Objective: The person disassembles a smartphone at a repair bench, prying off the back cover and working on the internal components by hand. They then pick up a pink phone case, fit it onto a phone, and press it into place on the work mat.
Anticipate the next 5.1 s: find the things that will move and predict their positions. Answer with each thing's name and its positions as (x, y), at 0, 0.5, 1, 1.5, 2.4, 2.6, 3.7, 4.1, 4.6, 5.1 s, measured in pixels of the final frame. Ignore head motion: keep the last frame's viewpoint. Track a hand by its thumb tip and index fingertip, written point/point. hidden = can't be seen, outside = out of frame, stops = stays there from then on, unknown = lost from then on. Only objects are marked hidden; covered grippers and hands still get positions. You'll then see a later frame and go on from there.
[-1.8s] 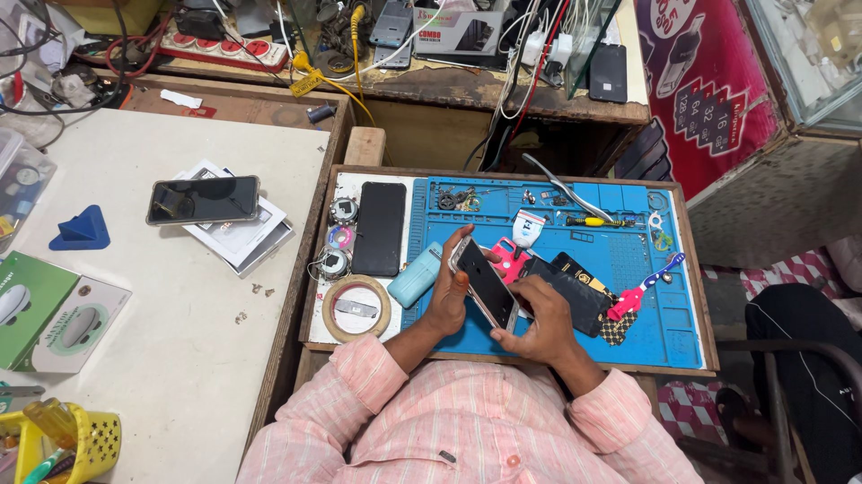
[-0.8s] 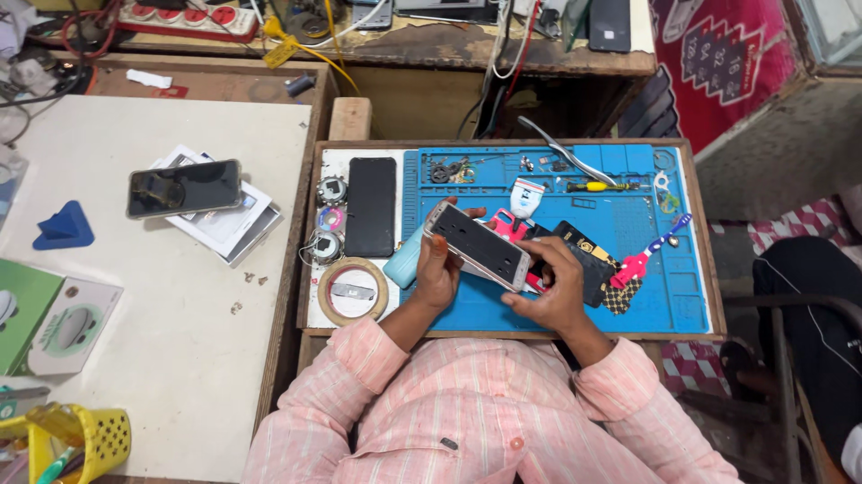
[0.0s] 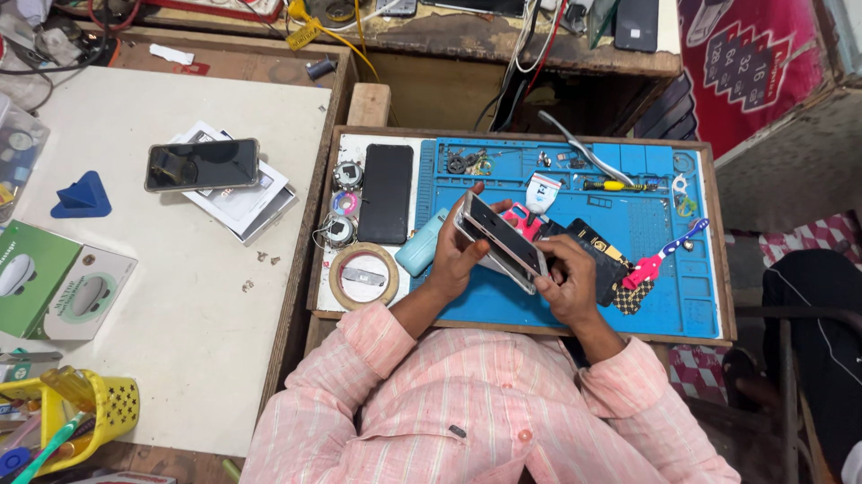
silver phone frame: (494, 247) (470, 234) (458, 233) (460, 229) (513, 247) (510, 258) (509, 249) (509, 250) (508, 255) (510, 262)
gold-edged phone with black screen: (502, 235) (533, 218) (499, 230) (536, 217) stops
left hand: (480, 244)/(480, 187) (429, 211)/(484, 201) (459, 219)/(485, 198) (412, 208)/(473, 188) (477, 211)/(529, 199) (477, 215)/(526, 213) (471, 222)/(524, 217) (479, 226)/(523, 222) (476, 225)/(518, 219) (472, 226)/(516, 218)
right hand: (540, 275)/(536, 246) (597, 259)/(554, 238) (511, 280)/(536, 238) (546, 265)/(579, 225) (554, 217)/(576, 193) (515, 216)/(522, 210) (493, 253)/(497, 248) (503, 246)/(508, 246) (505, 241)/(512, 237) (528, 227)/(532, 224)

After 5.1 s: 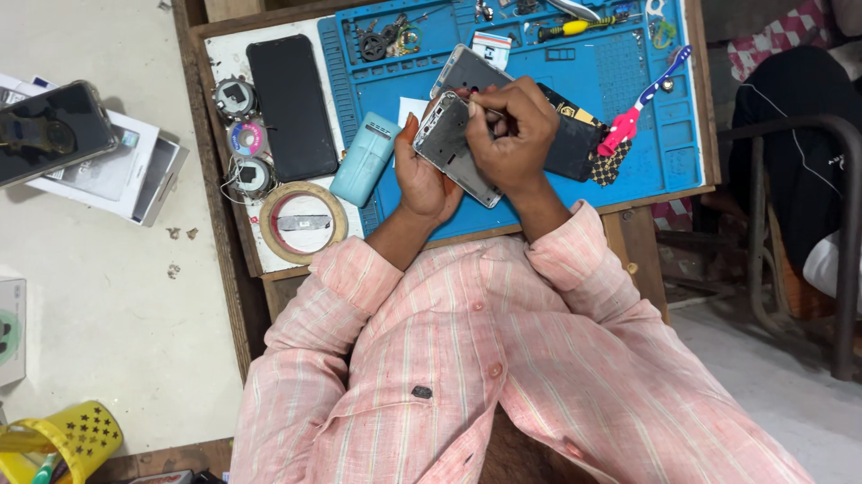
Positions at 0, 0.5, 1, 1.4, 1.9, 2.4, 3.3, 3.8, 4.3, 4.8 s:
left hand: (407, 116)/(457, 93) (416, 110)/(451, 85) (408, 107)/(452, 87) (408, 102)/(451, 83) (410, 97)/(454, 78) (402, 108)/(441, 91) (425, 95)/(454, 85) (421, 93)/(449, 84) (425, 90)/(469, 83) (400, 79)/(459, 79)
right hand: (473, 102)/(477, 98) (454, 115)/(460, 108) (461, 99)/(471, 98) (446, 111)/(455, 110) (474, 91)/(481, 87) (461, 100)/(468, 96) (456, 104)/(464, 104) (429, 135)/(428, 128) (442, 111)/(445, 106) (431, 143)/(434, 137)

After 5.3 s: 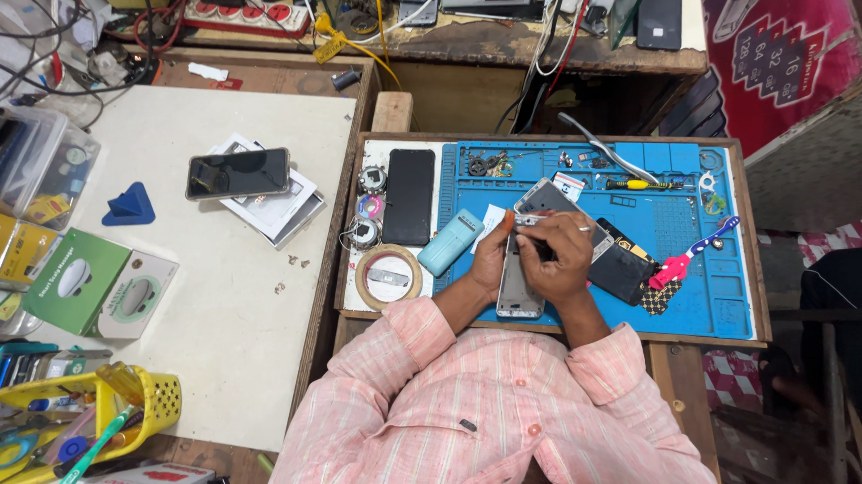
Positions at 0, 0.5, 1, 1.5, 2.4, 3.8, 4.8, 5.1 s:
silver phone frame: (521, 266) (522, 273) (526, 273) (527, 269) (496, 230) (544, 271) (539, 272) (533, 271)
small metal blade: hidden hidden hidden hidden hidden (579, 224) (575, 227) (556, 237)
left hand: (505, 208)/(549, 217) (511, 215)/(552, 224) (510, 214)/(551, 220) (507, 213)/(549, 218) (443, 196)/(469, 178) (525, 245)/(573, 267) (519, 250)/(562, 272) (518, 247)/(560, 270)
right hand: (517, 238)/(523, 233) (528, 229)/(536, 227) (531, 228)/(539, 228) (529, 230)/(539, 230) (538, 218)/(539, 219) (585, 228)/(596, 226) (574, 231)/(586, 238) (567, 236)/(577, 245)

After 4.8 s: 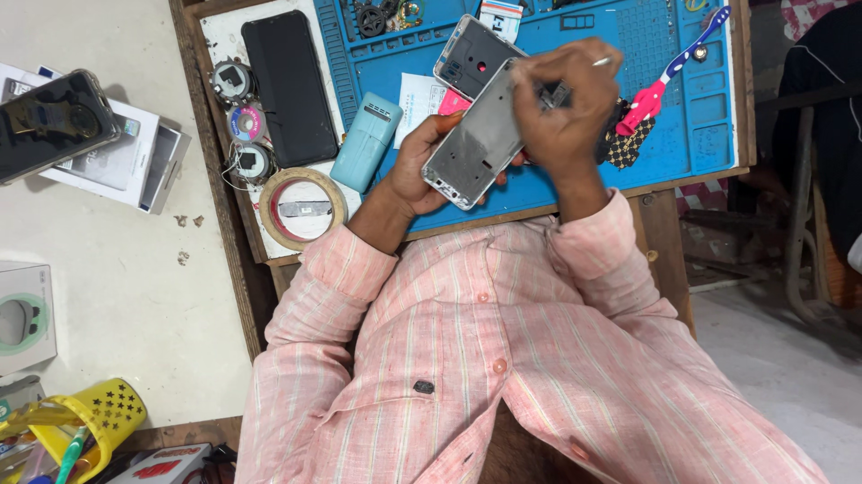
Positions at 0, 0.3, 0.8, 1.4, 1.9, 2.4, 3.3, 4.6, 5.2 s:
silver phone frame: (482, 134) (474, 135) (475, 134) (474, 123) (472, 123) (479, 115) (475, 126) (495, 124) (494, 126)
small metal blade: (513, 65) (491, 86) (489, 89) (485, 79) (485, 75) (456, 107) (485, 76) (561, 29) (522, 52)
left hand: (452, 113)/(510, 127) (450, 110)/(507, 125) (449, 109)/(500, 121) (444, 101)/(495, 118) (441, 103)/(496, 117) (443, 99)/(483, 114) (440, 105)/(487, 117) (459, 104)/(525, 110) (457, 103)/(521, 114)
right hand: (512, 71)/(529, 77) (505, 80)/(520, 89) (496, 87)/(514, 98) (486, 90)/(501, 97) (489, 78)/(504, 85) (458, 116)/(473, 122) (481, 86)/(499, 94) (572, 32)/(586, 36) (527, 56)/(540, 56)

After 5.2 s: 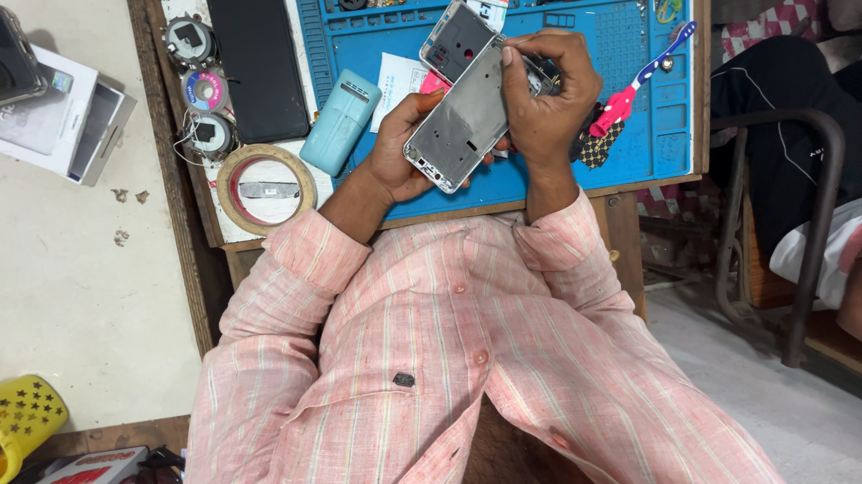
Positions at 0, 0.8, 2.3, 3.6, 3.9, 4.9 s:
silver phone frame: (470, 117) (473, 116) (460, 82) stops
small metal blade: (504, 44) (506, 40) (419, 131) (414, 116) (407, 134) hidden
left hand: (434, 90)/(497, 108) (437, 91)/(497, 106) (422, 69)/(458, 84) (414, 73)/(451, 85) stops
right hand: (508, 49)/(521, 50) (513, 43)/(525, 43) (428, 126)/(443, 122) (420, 113)/(441, 118) (414, 131)/(430, 130) (423, 108)/(442, 111)

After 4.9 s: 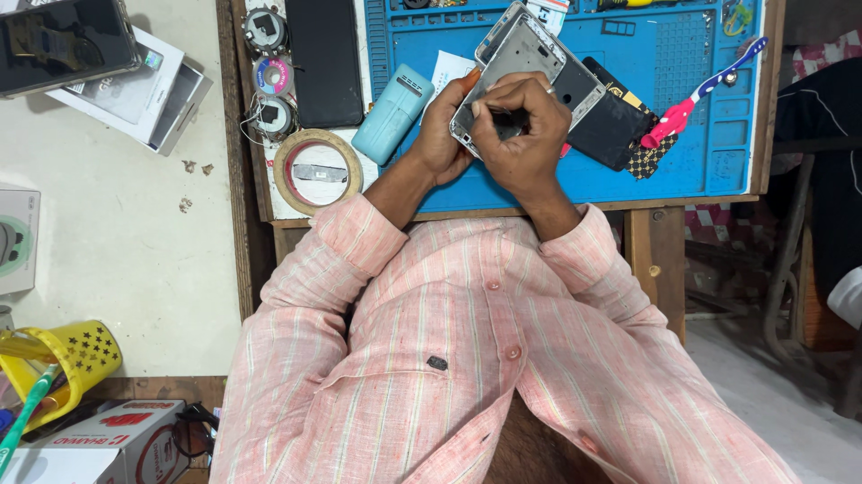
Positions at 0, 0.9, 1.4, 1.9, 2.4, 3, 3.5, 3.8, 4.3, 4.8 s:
silver phone frame: (509, 87) (513, 95) (515, 91) (511, 87) (513, 62) (505, 65) (508, 78) (502, 80) (481, 49) (539, 105)
left hand: (468, 73)/(503, 83) (494, 59)/(538, 84) (495, 57)/(534, 78) (491, 54)/(531, 70) (477, 42)/(516, 58) (472, 41)/(511, 61) (474, 57)/(513, 58) (500, 111)/(503, 25) (503, 88)/(453, 9) (506, 70)/(524, 29)
right hand: (476, 107)/(495, 110) (545, 38)/(558, 39) (545, 37)/(557, 36) (522, 55)/(537, 60) (479, 98)/(492, 95) (465, 113)/(469, 100) (501, 90)/(508, 78) (605, 35)/(616, 12) (569, 40)/(546, 70) (602, 52)/(573, 53)

